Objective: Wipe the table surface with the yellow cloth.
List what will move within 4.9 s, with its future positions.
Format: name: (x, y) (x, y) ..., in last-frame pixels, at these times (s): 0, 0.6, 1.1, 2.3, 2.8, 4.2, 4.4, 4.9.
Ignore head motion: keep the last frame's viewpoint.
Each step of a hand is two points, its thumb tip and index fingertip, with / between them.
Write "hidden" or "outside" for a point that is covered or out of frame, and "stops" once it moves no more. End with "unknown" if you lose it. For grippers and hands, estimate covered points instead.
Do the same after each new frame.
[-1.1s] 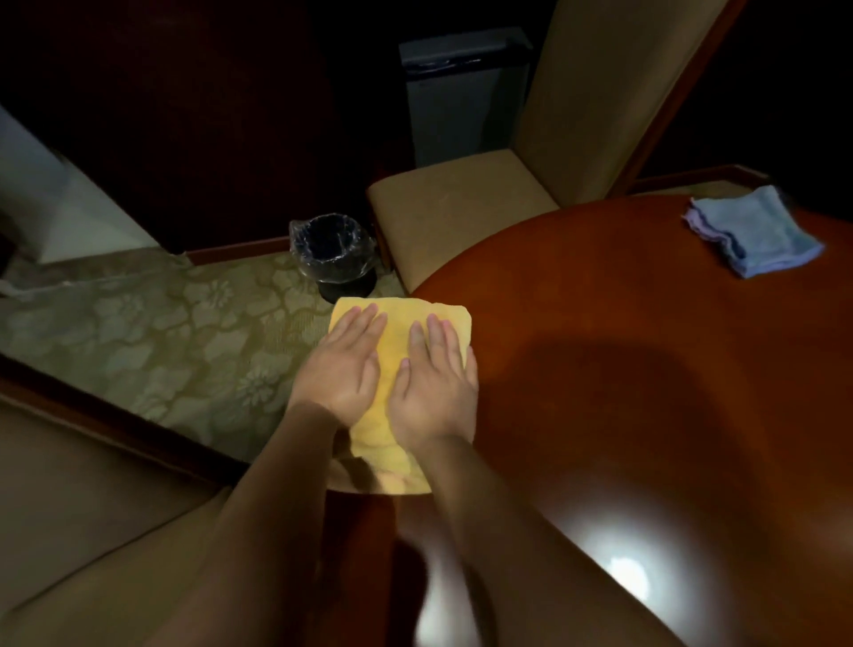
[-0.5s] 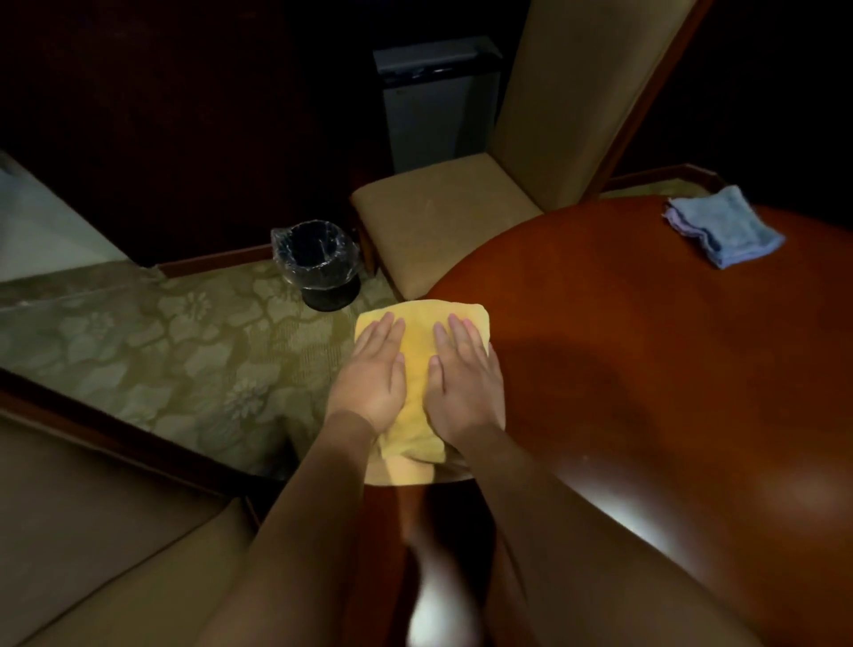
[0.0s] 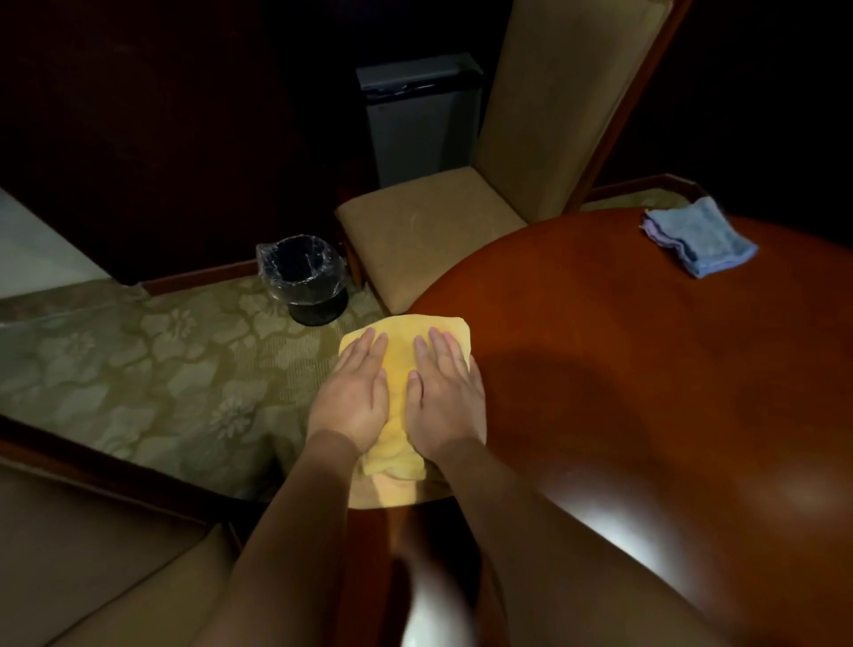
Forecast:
yellow cloth: (399, 404) (461, 303) (545, 251) (539, 366) (582, 634) (817, 536) outside outside
left hand: (381, 370)/(382, 331) (458, 269)/(468, 242) (545, 214)/(558, 192) (539, 339)/(556, 306) (585, 597)/(618, 532) (833, 500)/outside outside (631, 620)/(669, 570)
right hand: (416, 369)/(418, 331) (483, 276)/(496, 253) (568, 225)/(582, 207) (560, 352)/(582, 331) outside/(651, 576) outside outside outside

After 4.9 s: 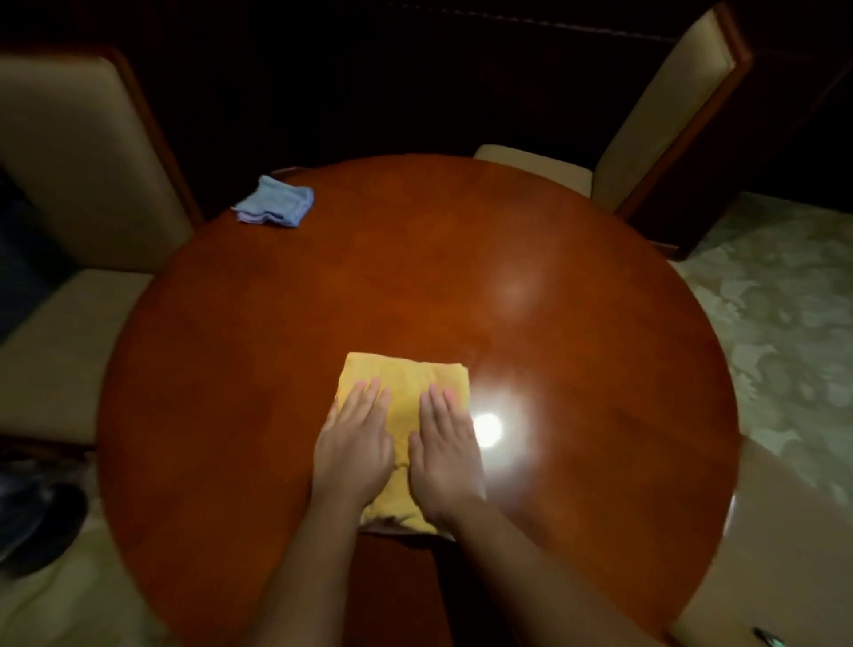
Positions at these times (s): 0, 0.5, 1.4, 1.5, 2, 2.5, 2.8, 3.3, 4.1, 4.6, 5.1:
yellow cloth: (403, 440) (286, 353) (242, 277) (246, 279) (244, 283) (230, 308) (195, 323) (213, 271) (213, 266) (198, 263) (205, 268)
left hand: (384, 420)/(386, 381) (269, 334)/(278, 307) (226, 256)/(231, 234) (227, 257)/(211, 231) (225, 258)/(212, 270) (204, 292)/(201, 283) (166, 303)/(179, 301) (176, 253)/(184, 249) (178, 244)/(180, 245) stops
right hand: (413, 424)/(427, 387) (295, 333)/(310, 301) (244, 266)/(273, 248) (258, 278)/(279, 254) (273, 262)/(291, 273) (265, 286)/(287, 301) (222, 305)/(235, 324) (224, 283)/(266, 276) (224, 288)/(260, 254) (207, 279)/(227, 259) (233, 284)/(251, 257)

